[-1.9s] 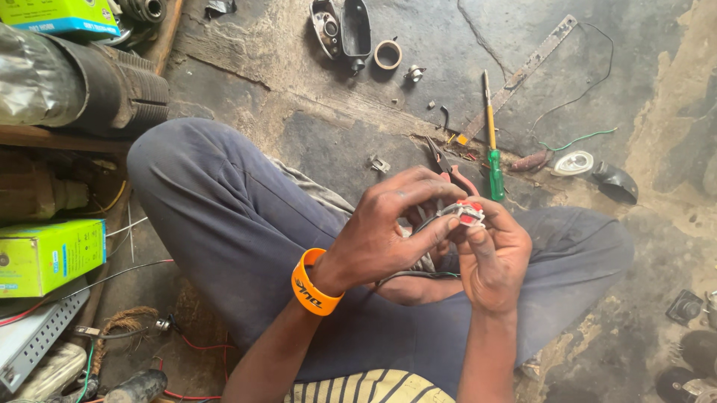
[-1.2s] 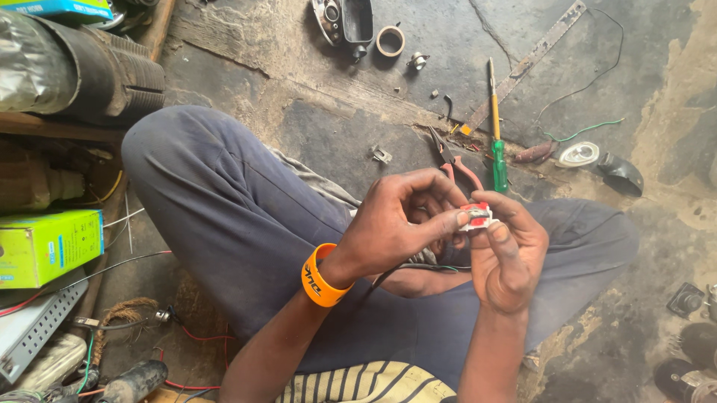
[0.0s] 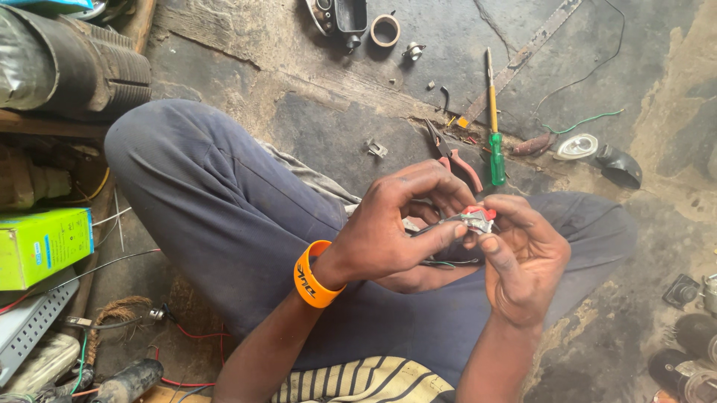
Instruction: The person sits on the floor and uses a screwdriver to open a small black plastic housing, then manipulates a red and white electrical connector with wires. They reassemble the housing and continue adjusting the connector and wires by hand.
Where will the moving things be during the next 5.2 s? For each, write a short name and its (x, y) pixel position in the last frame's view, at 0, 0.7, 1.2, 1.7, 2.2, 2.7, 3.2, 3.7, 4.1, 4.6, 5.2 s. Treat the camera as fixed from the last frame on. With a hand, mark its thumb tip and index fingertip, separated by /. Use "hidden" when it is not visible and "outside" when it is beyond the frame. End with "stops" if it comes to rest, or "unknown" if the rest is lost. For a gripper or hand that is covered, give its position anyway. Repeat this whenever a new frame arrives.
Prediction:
red and white connector with wires: (478, 221) (480, 228) (478, 230) (478, 230) (486, 241) (489, 248) (486, 246) (489, 250) stops
left hand: (460, 232)/(467, 204) (455, 240)/(476, 211) (456, 245)/(485, 211) (456, 245)/(482, 213) (473, 266)/(489, 226) (469, 266)/(490, 229) (468, 266)/(493, 227) (474, 269)/(495, 233) (470, 268)/(495, 232) (465, 269)/(489, 233) (466, 272)/(482, 237)
right hand: (486, 237)/(492, 202) (475, 240)/(497, 209) (478, 242)/(495, 216) (477, 242)/(500, 213) (479, 251)/(507, 222) (482, 259)/(506, 236) (482, 255)/(505, 230) (483, 262)/(511, 233) (484, 261)/(508, 238) stops

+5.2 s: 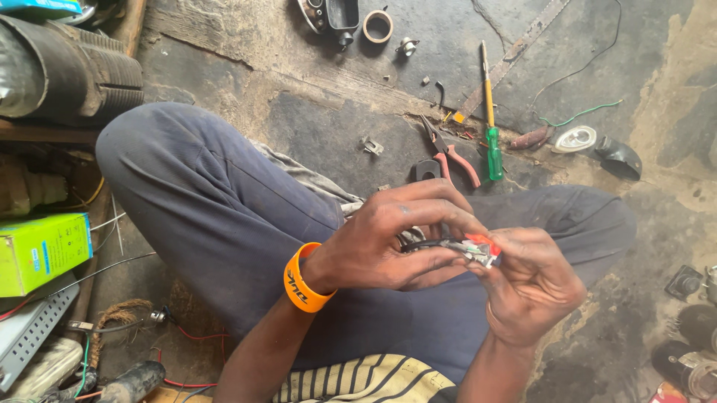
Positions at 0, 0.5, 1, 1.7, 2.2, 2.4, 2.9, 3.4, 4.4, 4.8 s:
red and white connector with wires: (482, 250) (482, 253) (481, 256) (482, 241) (493, 229) (490, 229) (495, 216) (486, 218) (476, 230) (471, 209)
left hand: (459, 269)/(475, 234) (460, 272)/(477, 238) (462, 273)/(477, 239) (469, 258)/(497, 220) (484, 255)/(483, 224) (484, 268)/(489, 225) (466, 193)/(473, 175) (469, 229)/(485, 188) (465, 230)/(479, 217) (463, 211)/(471, 195)
right hand: (478, 258)/(500, 238) (476, 263)/(497, 244) (472, 265)/(498, 244) (471, 248)/(505, 236) (476, 240)/(506, 224) (475, 238)/(504, 222) (487, 231)/(505, 211) (494, 236)/(492, 215) (504, 248)/(484, 223) (477, 227)/(492, 217)

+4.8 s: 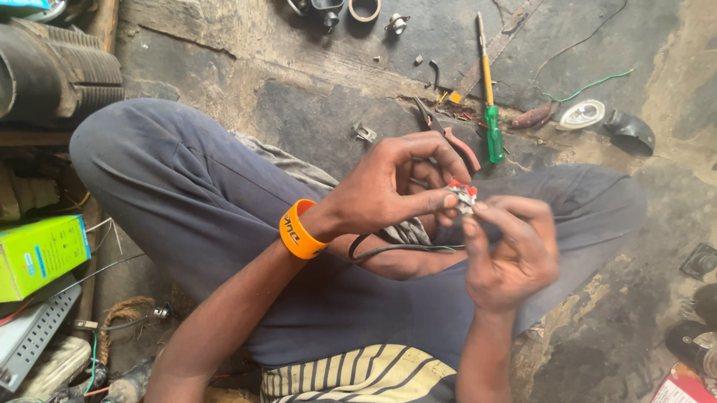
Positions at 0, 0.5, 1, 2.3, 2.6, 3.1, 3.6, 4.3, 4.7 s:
left hand: (452, 201)/(461, 183) (457, 192)/(454, 178) (449, 188)/(465, 171) (453, 206)/(472, 181) (456, 206)/(472, 187) (454, 195)/(470, 180) (451, 201)/(467, 188) (454, 195)/(468, 196) (456, 194)/(458, 214)
right hand: (469, 216)/(485, 205) (467, 200)/(475, 189) (471, 202)/(482, 196) (478, 205)/(495, 185) (478, 211)/(488, 184) (480, 220)/(492, 191) (464, 218)/(487, 188) (464, 216)/(481, 189) (462, 209)/(480, 184)

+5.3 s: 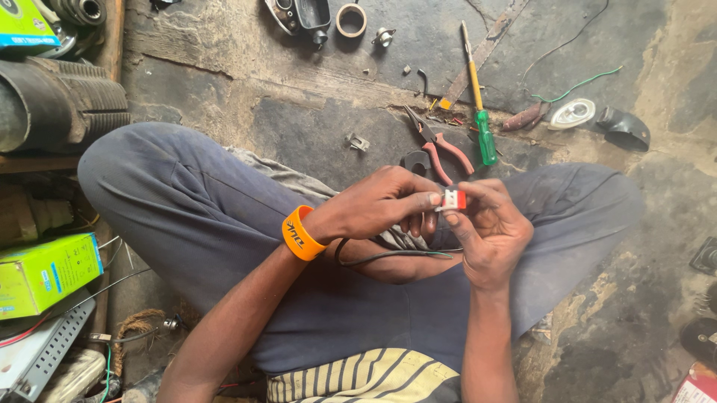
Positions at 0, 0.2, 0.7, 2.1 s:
red and white connector with wires: (453, 200) (453, 201) (467, 200) (415, 150)
left hand: (439, 200)/(440, 221) (440, 204)/(435, 223) (226, 135)/(209, 117) (428, 175)/(435, 156)
right hand: (449, 213)/(463, 185) (461, 211)/(460, 187) (486, 202)/(469, 188) (528, 200)/(551, 181)

